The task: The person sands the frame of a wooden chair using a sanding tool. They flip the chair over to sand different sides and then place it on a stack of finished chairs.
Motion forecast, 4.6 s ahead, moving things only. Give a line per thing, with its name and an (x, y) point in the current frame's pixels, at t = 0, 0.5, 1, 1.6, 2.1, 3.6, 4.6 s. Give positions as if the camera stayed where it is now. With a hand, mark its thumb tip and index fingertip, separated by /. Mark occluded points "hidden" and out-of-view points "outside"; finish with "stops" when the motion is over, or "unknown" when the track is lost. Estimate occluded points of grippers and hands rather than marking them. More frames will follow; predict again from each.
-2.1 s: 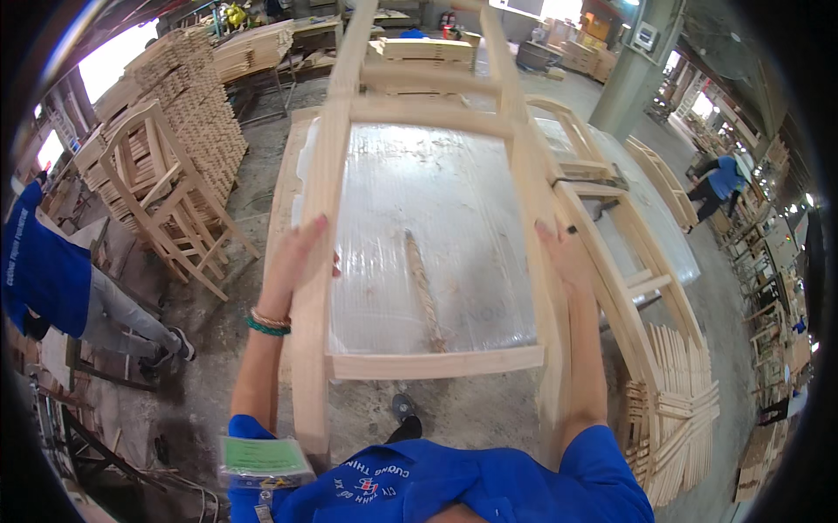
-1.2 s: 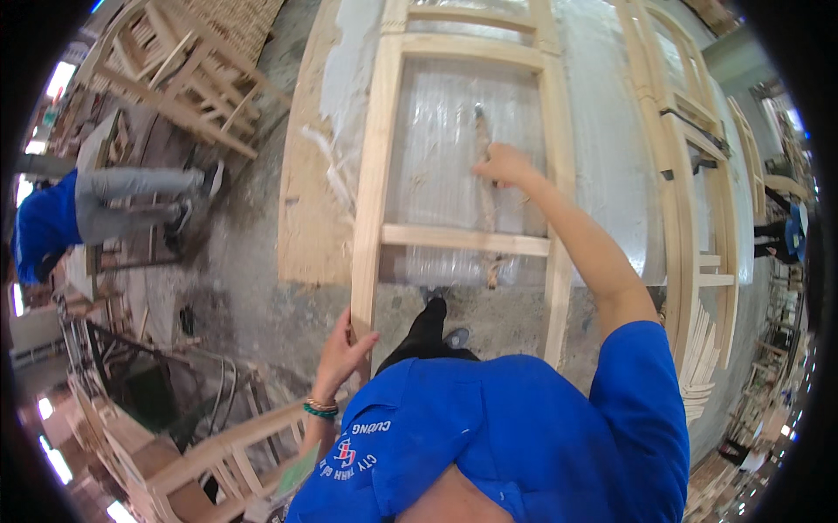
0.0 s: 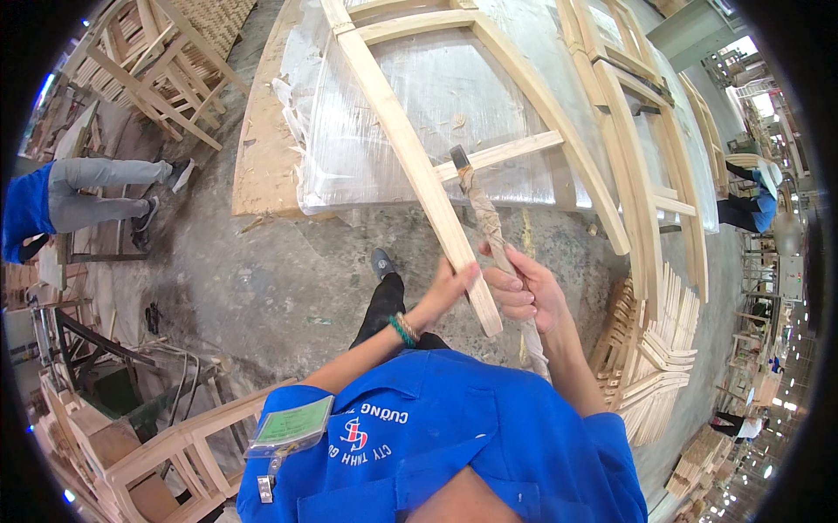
wooden chair back frame: (419, 29) (396, 22) (399, 20) (402, 24) (406, 25) (407, 27) (413, 28)
long cloth-wrapped sanding tool: (499, 251) (438, 201) (398, 124) (354, 123) (349, 119) (355, 131) (356, 130)
left hand: (474, 263)/(469, 249) (423, 174)/(431, 183) (433, 181)/(440, 186) (432, 198)/(440, 198) (433, 203)/(441, 202) (433, 197)/(442, 195) (433, 214)/(444, 211)
right hand: (514, 245)/(482, 243) (462, 192)/(423, 202) (410, 160)/(400, 148) (365, 122)/(377, 115) (357, 114)/(370, 111) (366, 124)/(376, 118) (362, 122)/(374, 115)

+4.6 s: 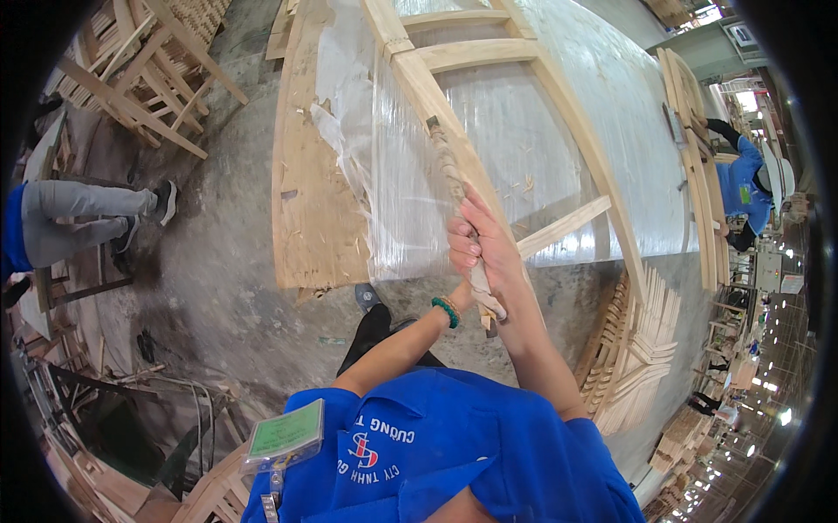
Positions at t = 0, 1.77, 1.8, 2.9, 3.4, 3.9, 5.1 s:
long cloth-wrapped sanding tool: (465, 220) (457, 234) (457, 234) (446, 209) (453, 204) (438, 214) (446, 216)
left hand: (490, 269)/(497, 264) (475, 258)/(483, 254) (476, 258)/(484, 254) (464, 249)/(471, 246) (478, 249)/(484, 244) (491, 249)/(493, 245) (488, 262)/(485, 267)
right hand: (464, 204)/(463, 183) (454, 222)/(452, 194) (456, 221)/(455, 193) (447, 191)/(450, 167) (453, 189)/(449, 163) (443, 202)/(440, 174) (449, 198)/(447, 176)

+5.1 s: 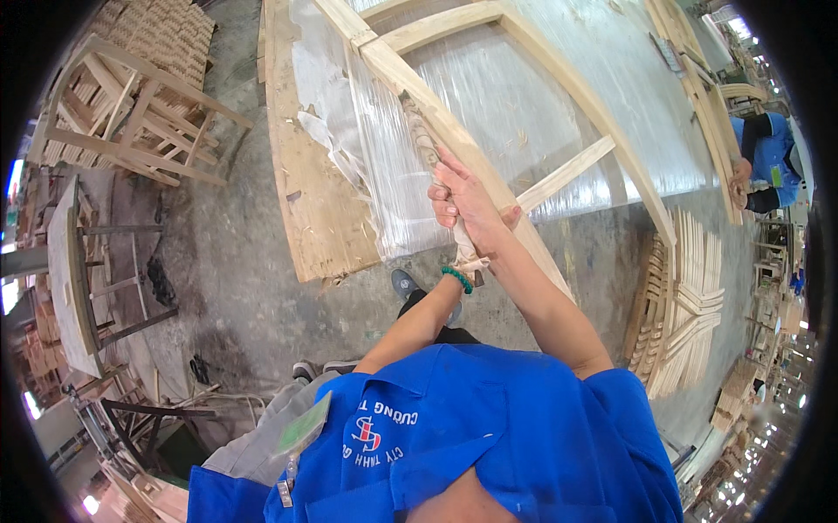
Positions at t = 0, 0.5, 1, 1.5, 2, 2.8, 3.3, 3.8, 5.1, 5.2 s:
wooden chair back frame: (440, 26) (446, 24) (435, 35) (518, 204) (527, 228) (537, 222) (548, 234) (527, 214) (539, 92) (553, 84)
long cloth-wrapped sanding tool: (443, 186) (435, 160) (499, 263) (580, 362) (567, 366) (574, 359) (572, 366) (563, 342) (602, 357) (668, 342)
left hand: (502, 227)/(502, 233) (506, 222)/(506, 232) (550, 281)/(551, 279) (572, 286)/(569, 286) (579, 296)/(572, 286) (586, 308)/(580, 292) (584, 314)/(583, 305) (576, 306)/(579, 299) (542, 321)/(544, 311) (486, 330)/(491, 324)
right hand: (438, 167)/(438, 148) (425, 150)/(422, 132) (517, 275)/(503, 238) (587, 364)/(576, 335) (573, 361)/(568, 331) (576, 360)/(571, 331) (570, 360)/(570, 330) (566, 342)/(561, 313) (614, 384)/(609, 345) (666, 371)/(664, 337)

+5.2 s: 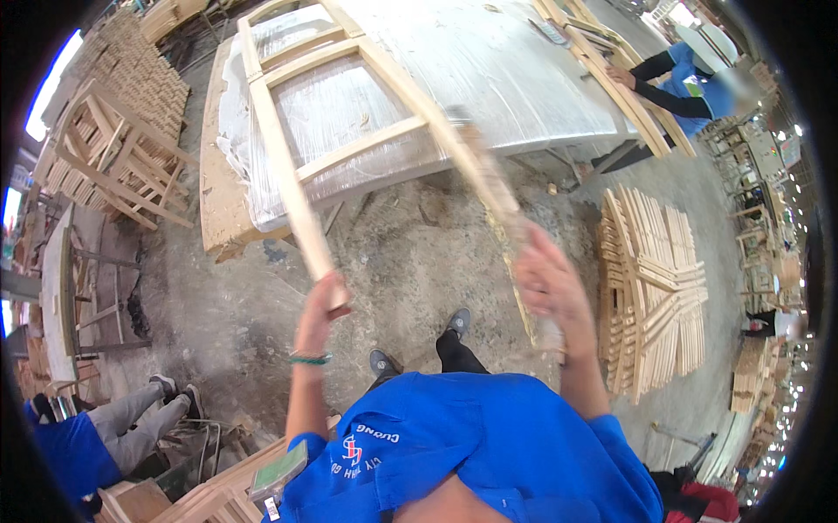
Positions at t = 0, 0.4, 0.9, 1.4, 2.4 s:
wooden chair back frame: (312, 61) (333, 48) (326, 46) (319, 47) (327, 44)
long cloth-wrapped sanding tool: (511, 220) (497, 191) (410, 116) (404, 98) (393, 100)
left hand: (323, 274)/(338, 275) (414, 200)/(380, 194) (398, 179)/(381, 186) (393, 184)/(378, 183) (396, 179)/(383, 178)
right hand: (524, 254)/(513, 223) (505, 184)/(491, 170) (409, 93)/(402, 90) (398, 77)/(388, 80) (396, 78)/(389, 78)

